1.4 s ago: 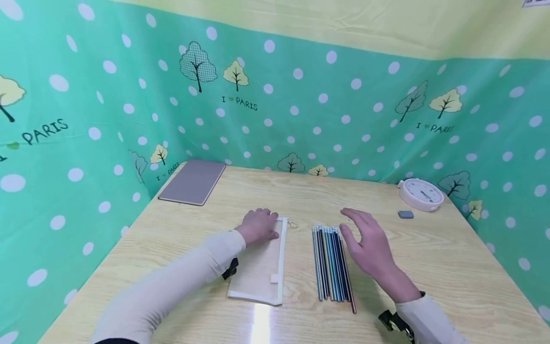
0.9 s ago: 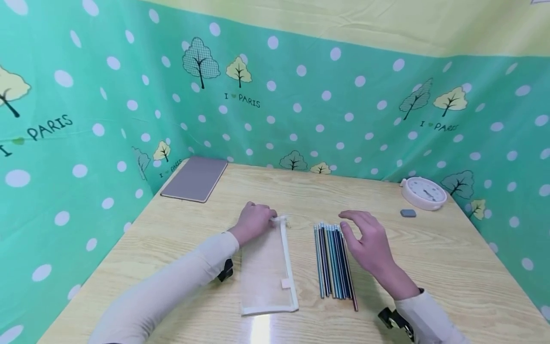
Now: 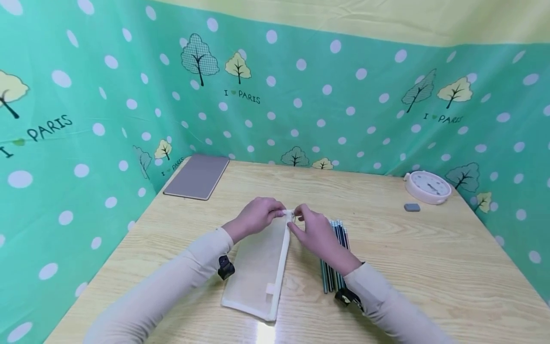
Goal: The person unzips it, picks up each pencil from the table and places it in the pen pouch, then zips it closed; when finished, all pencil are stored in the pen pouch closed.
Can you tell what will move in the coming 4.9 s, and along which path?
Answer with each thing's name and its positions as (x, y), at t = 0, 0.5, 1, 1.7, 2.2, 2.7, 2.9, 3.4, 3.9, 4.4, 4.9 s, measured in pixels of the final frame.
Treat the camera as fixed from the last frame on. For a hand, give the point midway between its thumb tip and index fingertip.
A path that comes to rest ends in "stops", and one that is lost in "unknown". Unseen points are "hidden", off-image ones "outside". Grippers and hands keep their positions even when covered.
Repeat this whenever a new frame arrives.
translucent white zip pen pouch: (259, 265) (269, 265) (272, 262) (251, 234) (271, 235) (285, 227) (286, 225) (279, 221) (271, 225) (271, 226) (275, 224)
red pencil: (352, 264) (352, 264) (352, 264) (352, 264) (352, 264) (352, 264) (352, 264) (352, 264) (352, 264) (354, 263) (354, 244)
left hand: (281, 215) (288, 212) (282, 205) (236, 188) (243, 188) (267, 193) (272, 199) (269, 212) stops
right hand: (289, 221) (294, 214) (294, 221) (290, 254) (301, 248) (294, 250) (289, 249) (289, 233) (345, 230) (343, 239) (345, 213)

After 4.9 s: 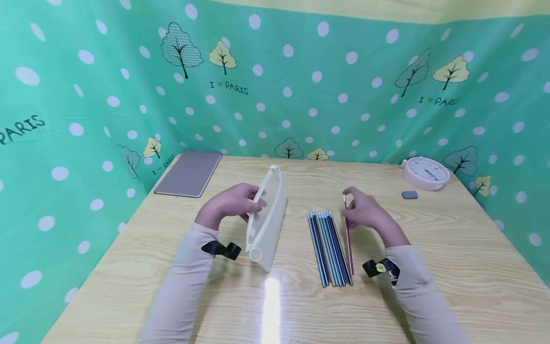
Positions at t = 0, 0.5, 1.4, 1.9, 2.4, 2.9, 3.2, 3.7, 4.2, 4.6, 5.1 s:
red pencil: (349, 236) (324, 188) (295, 210) (293, 213) (285, 218) (285, 214) (284, 214) (283, 214) (282, 215) (281, 217) (280, 221)
black pencil: (341, 247) (341, 247) (341, 247) (341, 247) (341, 247) (341, 247) (341, 247) (341, 247) (340, 246) (343, 217) (336, 188)
right hand: (340, 204) (349, 164) (298, 192) (297, 193) (296, 196) (321, 191) (334, 192) (329, 218) (328, 217) (338, 183) (355, 154)

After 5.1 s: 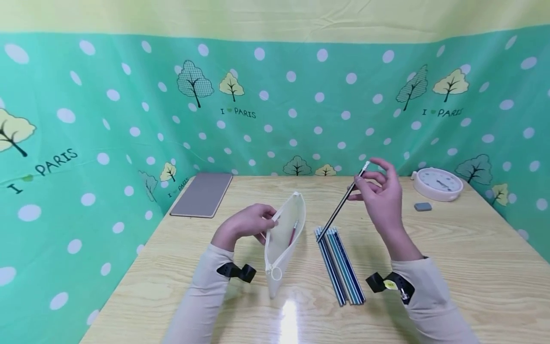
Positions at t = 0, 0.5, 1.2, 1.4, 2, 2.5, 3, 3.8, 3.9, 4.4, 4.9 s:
black pencil: (343, 202) (328, 204) (307, 222) (305, 225) (306, 226) (303, 230) hidden hidden hidden hidden hidden
dark blue pencil: (350, 266) (350, 266) (350, 266) (350, 266) (350, 266) (350, 266) (350, 266) (354, 262) (357, 262) (346, 237) (336, 205)
right hand: (360, 168) (349, 176) (311, 203) (305, 207) (305, 210) (303, 212) (320, 206) (335, 236) (335, 235) (340, 203) (356, 176)

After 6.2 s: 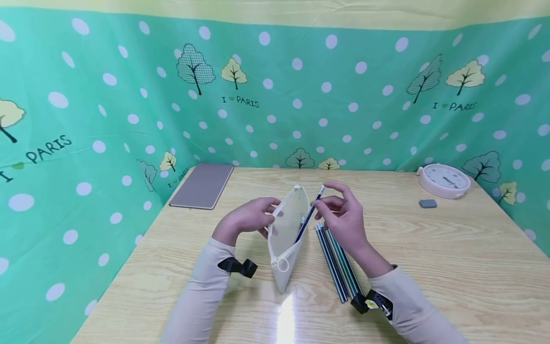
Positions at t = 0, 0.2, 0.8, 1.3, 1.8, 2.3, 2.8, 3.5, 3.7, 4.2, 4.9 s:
dark blue pencil: (309, 214) (306, 217) (301, 225) hidden hidden hidden hidden hidden hidden hidden hidden
navy striped pencil: (349, 262) (349, 262) (349, 262) (349, 262) (349, 262) (349, 261) (348, 212) (332, 190) (317, 198) (299, 215) (296, 221)
right hand: (318, 195) (310, 201) (300, 213) (308, 207) (332, 222) (333, 228) (350, 177) (358, 163) (339, 172) (303, 196) (296, 208)

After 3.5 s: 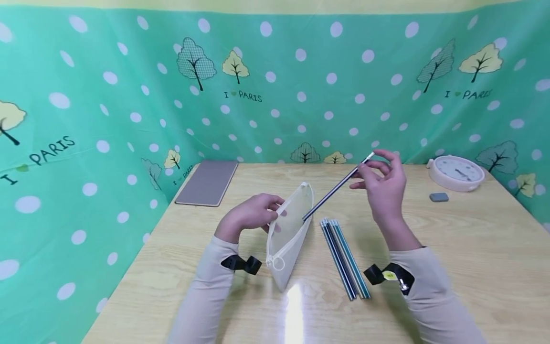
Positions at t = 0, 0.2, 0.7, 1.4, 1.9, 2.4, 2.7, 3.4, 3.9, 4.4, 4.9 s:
navy striped pencil: (339, 186) (323, 195) (304, 213) (301, 219) (304, 220) hidden hidden hidden hidden hidden hidden
light blue pencil: (352, 258) (352, 258) (352, 258) (352, 258) (352, 258) (352, 258) (352, 258) (357, 260) (335, 210) (318, 200) (312, 208)
right hand: (365, 157) (345, 167) (309, 193) (301, 205) (304, 204) (323, 200) (335, 223) (340, 235) (342, 181) (335, 178) (317, 192)

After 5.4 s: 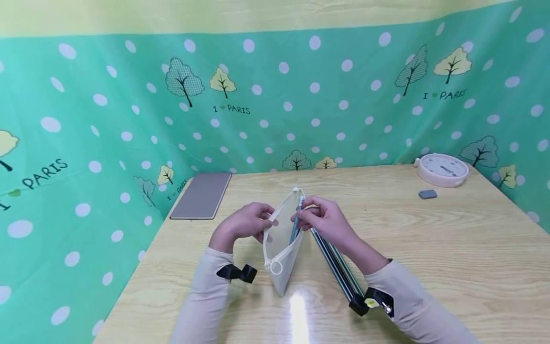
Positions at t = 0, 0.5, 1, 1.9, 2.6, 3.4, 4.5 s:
gray-blue pencil: (341, 261) (341, 261) (341, 261) (341, 261) (348, 261) (332, 221) (301, 201)
right hand: (296, 214) (293, 220) (296, 222) (312, 213) (329, 239) (329, 191) (311, 178)

